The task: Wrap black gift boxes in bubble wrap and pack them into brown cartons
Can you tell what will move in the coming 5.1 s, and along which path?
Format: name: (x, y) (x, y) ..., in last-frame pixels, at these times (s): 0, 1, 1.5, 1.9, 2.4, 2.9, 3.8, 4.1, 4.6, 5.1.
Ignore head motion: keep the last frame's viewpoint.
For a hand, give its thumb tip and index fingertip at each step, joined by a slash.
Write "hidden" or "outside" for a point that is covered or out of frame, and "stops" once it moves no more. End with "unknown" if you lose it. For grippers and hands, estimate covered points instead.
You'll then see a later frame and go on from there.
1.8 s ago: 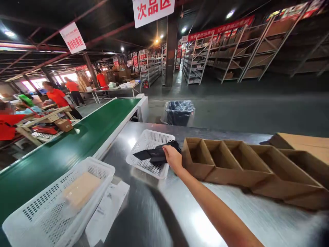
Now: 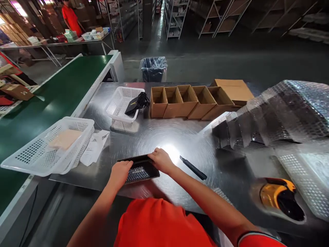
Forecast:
black paper gift bag with gold logo: (138, 161) (140, 161) (142, 153) (162, 155) (122, 160) (133, 160) (129, 162) (130, 164) (134, 169) (138, 170)
left hand: (128, 167)/(133, 163) (133, 159)/(131, 162) (137, 174)/(140, 164) (120, 180)/(122, 175) (119, 176)/(121, 171) (122, 174)/(124, 169) (128, 169)/(128, 168) (134, 171)/(131, 172) (128, 177)/(132, 171) (132, 177)/(138, 165)
right hand: (149, 160)/(149, 159) (146, 155)/(147, 156) (148, 166)/(142, 153) (178, 159)/(163, 156) (140, 156)/(129, 157) (149, 153)/(141, 155) unknown

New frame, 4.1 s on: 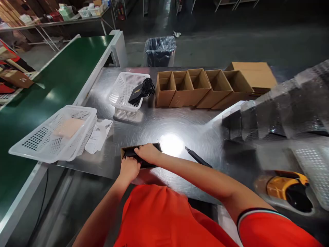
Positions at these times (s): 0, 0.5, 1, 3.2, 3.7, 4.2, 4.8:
black paper gift bag with gold logo: (135, 154) (139, 159) (143, 160) (145, 160) (143, 161) (140, 162) (138, 161)
small brown carton: (141, 156) (142, 159) (141, 159) (142, 160) (142, 161) (143, 163) (142, 166)
left hand: (139, 161)/(136, 161) (133, 166)/(136, 160) (137, 166)/(142, 155) (139, 167)/(149, 160) (125, 157)/(122, 144) (131, 160)/(129, 149) (130, 161)/(130, 149)
right hand: (140, 153)/(139, 152) (144, 163)/(139, 158) (148, 159)/(146, 157) (153, 153)/(154, 148) unknown

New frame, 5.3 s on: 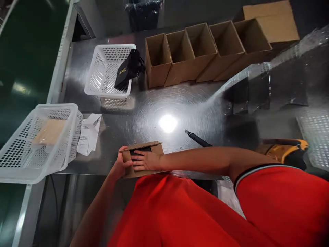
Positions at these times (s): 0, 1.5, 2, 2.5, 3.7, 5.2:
black paper gift bag with gold logo: (141, 152) (149, 151) hidden hidden hidden hidden
small brown carton: (143, 161) (143, 161) (144, 158) (146, 156) (140, 155) (140, 149)
left hand: (133, 160)/(127, 147) (147, 167)/(159, 162) (150, 167)/(161, 163) (150, 167)/(160, 161) (152, 164)/(149, 149) (147, 153)/(144, 146)

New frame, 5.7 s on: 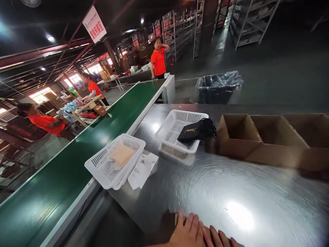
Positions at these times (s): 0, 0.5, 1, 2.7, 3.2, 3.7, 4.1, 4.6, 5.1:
small brown carton: (202, 232) outside outside hidden outside outside outside (188, 234) (186, 234)
left hand: outside/(203, 222) outside/(206, 230) outside/(203, 232) unknown

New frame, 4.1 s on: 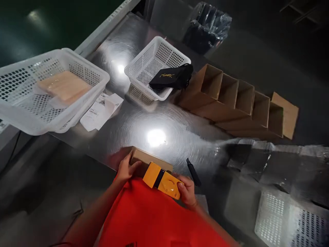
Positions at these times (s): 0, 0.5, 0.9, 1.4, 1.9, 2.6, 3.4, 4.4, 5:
small brown carton: (147, 165) (145, 163) (142, 163) (136, 161) (129, 159) (140, 160) (138, 161) (151, 165) (158, 165)
orange tape dispenser: (162, 182) (159, 181) (149, 180) (143, 173) (148, 170) (143, 169) (144, 170) (178, 179) (262, 222)
left hand: (139, 160)/(133, 150) (145, 164)/(144, 172) (133, 160)/(133, 167) (117, 149)/(117, 154) (115, 144)/(113, 150) (130, 151)/(131, 154) (132, 170)/(132, 152) (140, 177)/(146, 151) (149, 146)/(149, 147)
right hand: (179, 182)/(175, 188) (176, 181)/(172, 185) (167, 178)/(175, 189) (160, 172)/(170, 184) (165, 173)/(171, 184) (159, 169)/(168, 181) (159, 168)/(168, 179) (180, 179)/(189, 191) (180, 179)/(181, 189)

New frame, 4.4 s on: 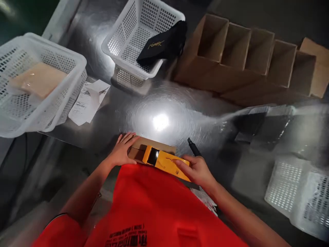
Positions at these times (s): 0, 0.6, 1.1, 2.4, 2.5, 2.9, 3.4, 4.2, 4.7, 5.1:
small brown carton: (147, 151) (154, 150) (152, 149) (152, 152) (151, 151) (152, 151) (152, 153) (154, 150) (158, 174) (161, 177)
orange tape dispenser: (166, 163) (168, 166) (174, 170) (189, 171) (191, 172) (204, 178) (217, 181) (181, 163) (160, 206) (167, 213)
left hand: (137, 163)/(140, 137) (142, 132)/(143, 133) (139, 132)/(136, 135) (151, 133)/(146, 140) (151, 133)/(145, 140) (151, 135)/(146, 140) (153, 136)/(144, 140) (155, 164)/(171, 149) (146, 183)/(168, 185) (150, 183)/(173, 178)
right hand: (174, 162)/(186, 172) (175, 162)/(178, 171) (181, 171)/(186, 176) (196, 169)/(197, 175) (198, 170)/(201, 177) (209, 176)/(216, 185) (220, 179)/(224, 186) (186, 162)/(185, 161) (166, 207)/(161, 205) unknown

